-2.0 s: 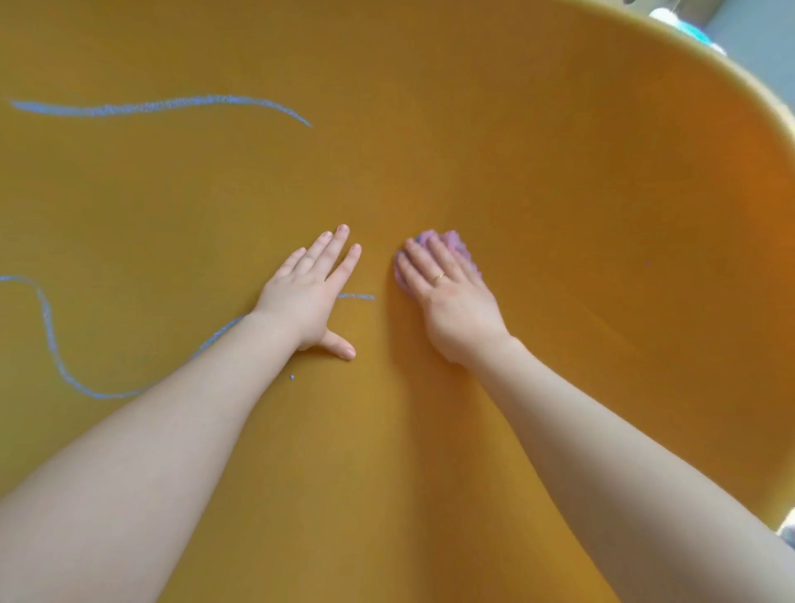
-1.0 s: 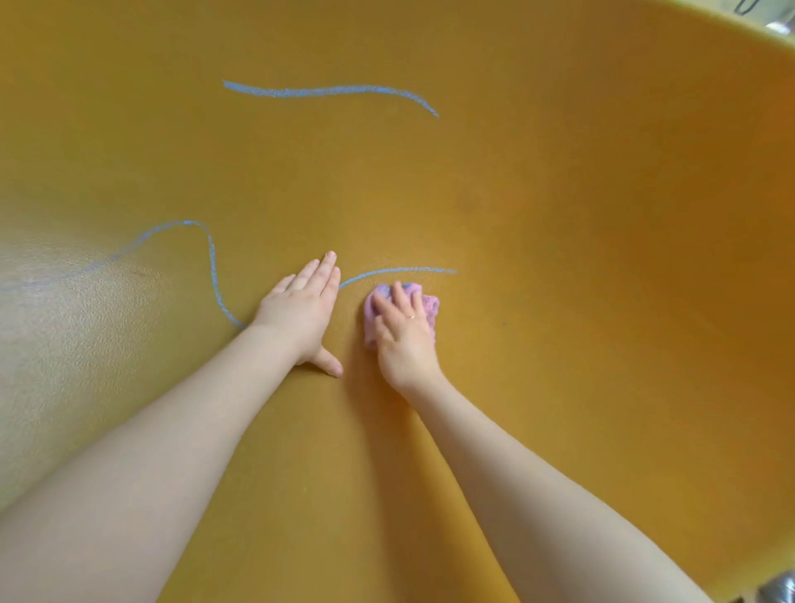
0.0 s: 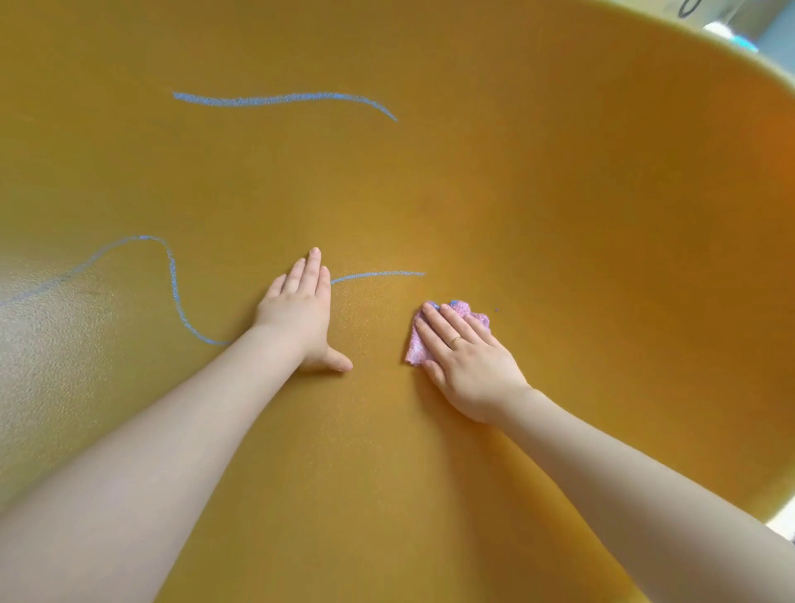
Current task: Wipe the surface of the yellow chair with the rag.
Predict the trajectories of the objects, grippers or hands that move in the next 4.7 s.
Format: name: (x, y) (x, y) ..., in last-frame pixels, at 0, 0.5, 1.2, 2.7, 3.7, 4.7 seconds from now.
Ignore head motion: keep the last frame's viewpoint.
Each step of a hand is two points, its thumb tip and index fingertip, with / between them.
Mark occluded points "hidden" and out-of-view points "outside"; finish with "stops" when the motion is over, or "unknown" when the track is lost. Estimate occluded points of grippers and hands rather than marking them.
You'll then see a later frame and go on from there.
pink-purple rag: (447, 332) (459, 259) (480, 202) (481, 217) (396, 59) (348, 166)
left hand: (355, 366)/(321, 260) (365, 347)/(362, 231) (366, 345)/(363, 230) (366, 347)/(353, 233) (278, 149)/outside (271, 172)/(259, 10)
right hand: (422, 354)/(421, 319) (425, 282)/(438, 235) (440, 222)/(464, 177) (453, 238)/(461, 194) (345, 72)/(388, 29) (321, 199)/(306, 151)

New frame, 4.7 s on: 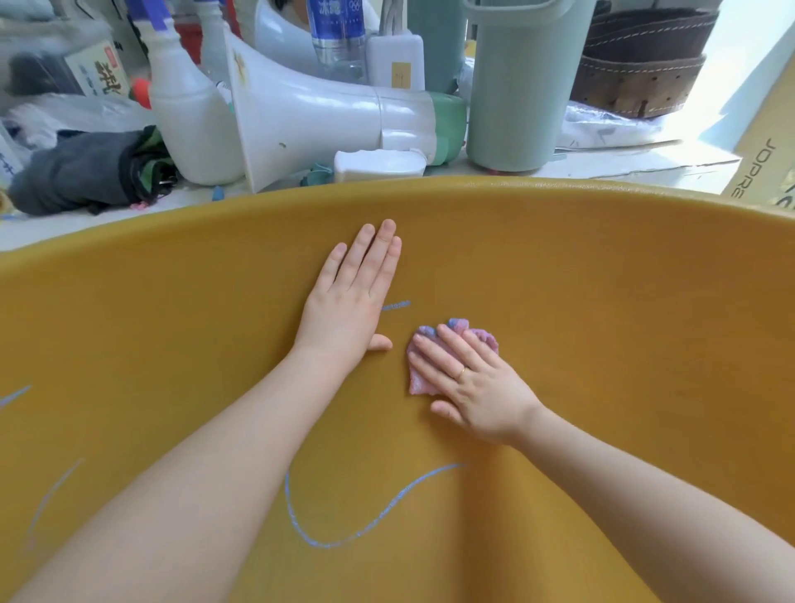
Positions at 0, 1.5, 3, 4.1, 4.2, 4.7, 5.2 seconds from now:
pink-purple rag: (451, 357) (380, 314) (356, 306) (450, 566) (454, 571) (550, 551) outside
left hand: (378, 366)/(376, 242) (328, 379)/(283, 255) (284, 385)/(235, 274) outside/(365, 479) outside/(365, 480) outside/(364, 486) outside/(327, 560)
right hand: (424, 392)/(411, 343) (357, 350)/(339, 304) (334, 345)/(319, 305) outside/(414, 533) outside/(426, 555) (523, 589)/(497, 517) outside/(482, 595)

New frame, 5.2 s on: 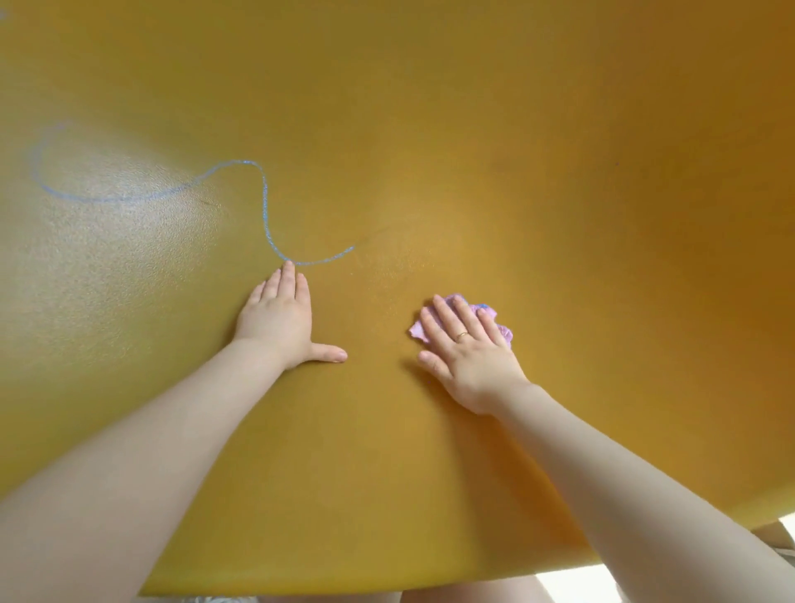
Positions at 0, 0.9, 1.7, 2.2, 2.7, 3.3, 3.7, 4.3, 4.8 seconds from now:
pink-purple rag: (461, 323) (393, 186) (362, 166) (288, 290) (306, 166) (261, 232) (263, 68) (220, 114) (223, 177)
left hand: (352, 351)/(299, 264) (286, 313)/(285, 206) (289, 310)/(285, 201) (240, 300)/(212, 184) (219, 309)/(189, 190) (213, 307)/(186, 190) (161, 238)/(116, 98) stops
right hand: (416, 351)/(420, 302) (357, 210)/(365, 168) (324, 196)/(329, 151) (243, 332)/(249, 279) (263, 189)/(272, 140) (214, 264)/(225, 227) (217, 111)/(221, 45) (184, 157)/(176, 110) (181, 223)/(185, 174)

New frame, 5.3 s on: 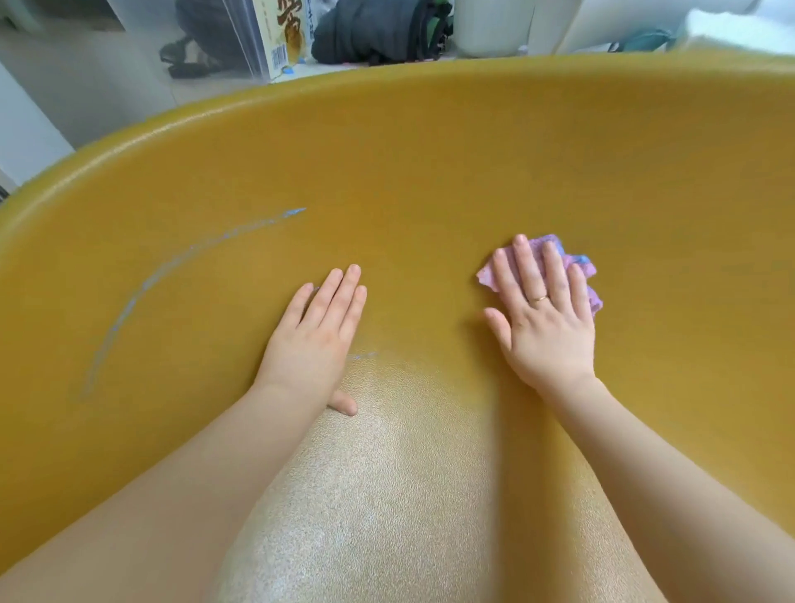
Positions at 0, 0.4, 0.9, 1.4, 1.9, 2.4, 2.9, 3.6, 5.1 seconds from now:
pink-purple rag: (540, 274) (411, 368) (406, 291) (341, 446) (348, 298) (284, 403) (354, 309) (395, 333) outside
left hand: (362, 400)/(360, 273) (369, 400)/(367, 274) (228, 500)/(218, 337) (233, 496)/(220, 333) (262, 450)/(245, 311) (260, 431)/(244, 312) (254, 453)/(242, 312) (268, 421)/(280, 337) outside
right hand: (488, 300)/(504, 253) (360, 407)/(379, 352) (356, 320)/(374, 276) (278, 515)/(304, 430) (287, 302)/(336, 249) (224, 442)/(246, 370) (299, 352)/(323, 291) (348, 374)/(362, 310) outside

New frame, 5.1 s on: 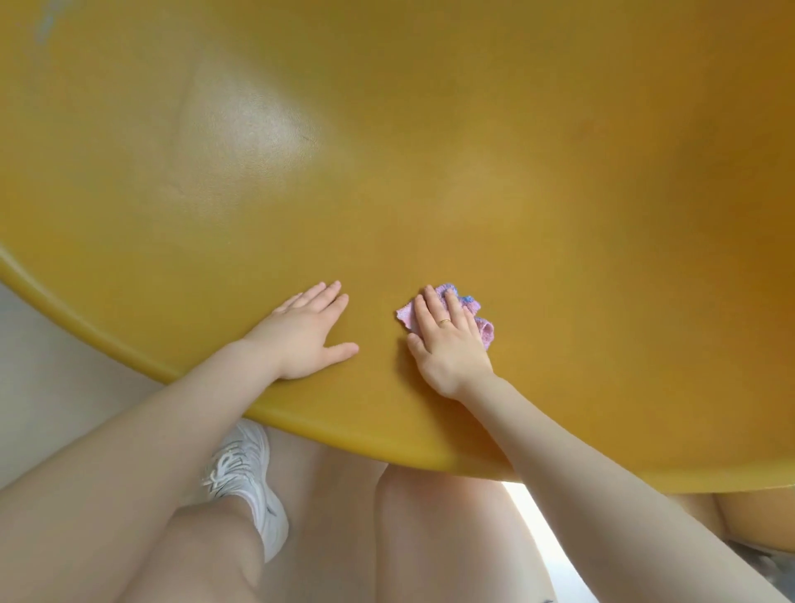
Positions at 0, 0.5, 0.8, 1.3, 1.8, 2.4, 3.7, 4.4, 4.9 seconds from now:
pink-purple rag: (445, 317) (327, 290) (320, 205) (123, 73) (43, 66) outside outside outside (192, 55)
left hand: (359, 340)/(350, 285) (262, 296)/(251, 232) (204, 223)/(189, 149) (33, 130)/(34, 101) outside outside outside outside outside
right hand: (412, 326)/(418, 288) (334, 287)/(315, 277) (305, 170)/(300, 185) (95, 73)/(105, 44) outside/(19, 25) outside outside outside (165, 94)/(158, 32)

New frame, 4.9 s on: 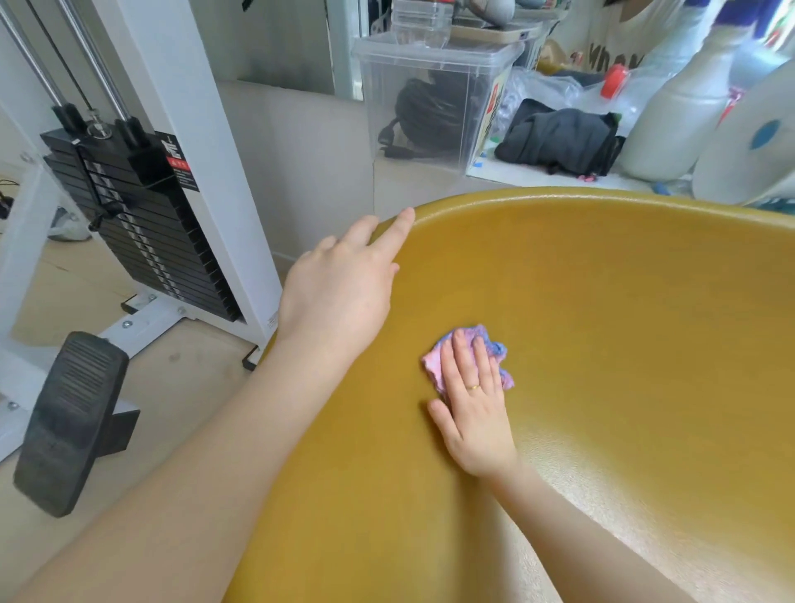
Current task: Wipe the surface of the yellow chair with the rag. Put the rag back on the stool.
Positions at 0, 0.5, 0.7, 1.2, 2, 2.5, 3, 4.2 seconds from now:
pink-purple rag: (467, 361) (525, 240) (503, 334) (445, 269) (409, 348) outside outside hidden
left hand: (391, 246)/(404, 186) (389, 245)/(405, 187) (388, 243)/(404, 187) (388, 225)/(406, 201) (262, 361)/(269, 308) outside/(258, 554) outside unknown
right hand: (428, 389)/(443, 334) (470, 255)/(512, 210) (466, 353)/(481, 309) (395, 268)/(445, 231) (387, 349)/(411, 313) outside outside unknown

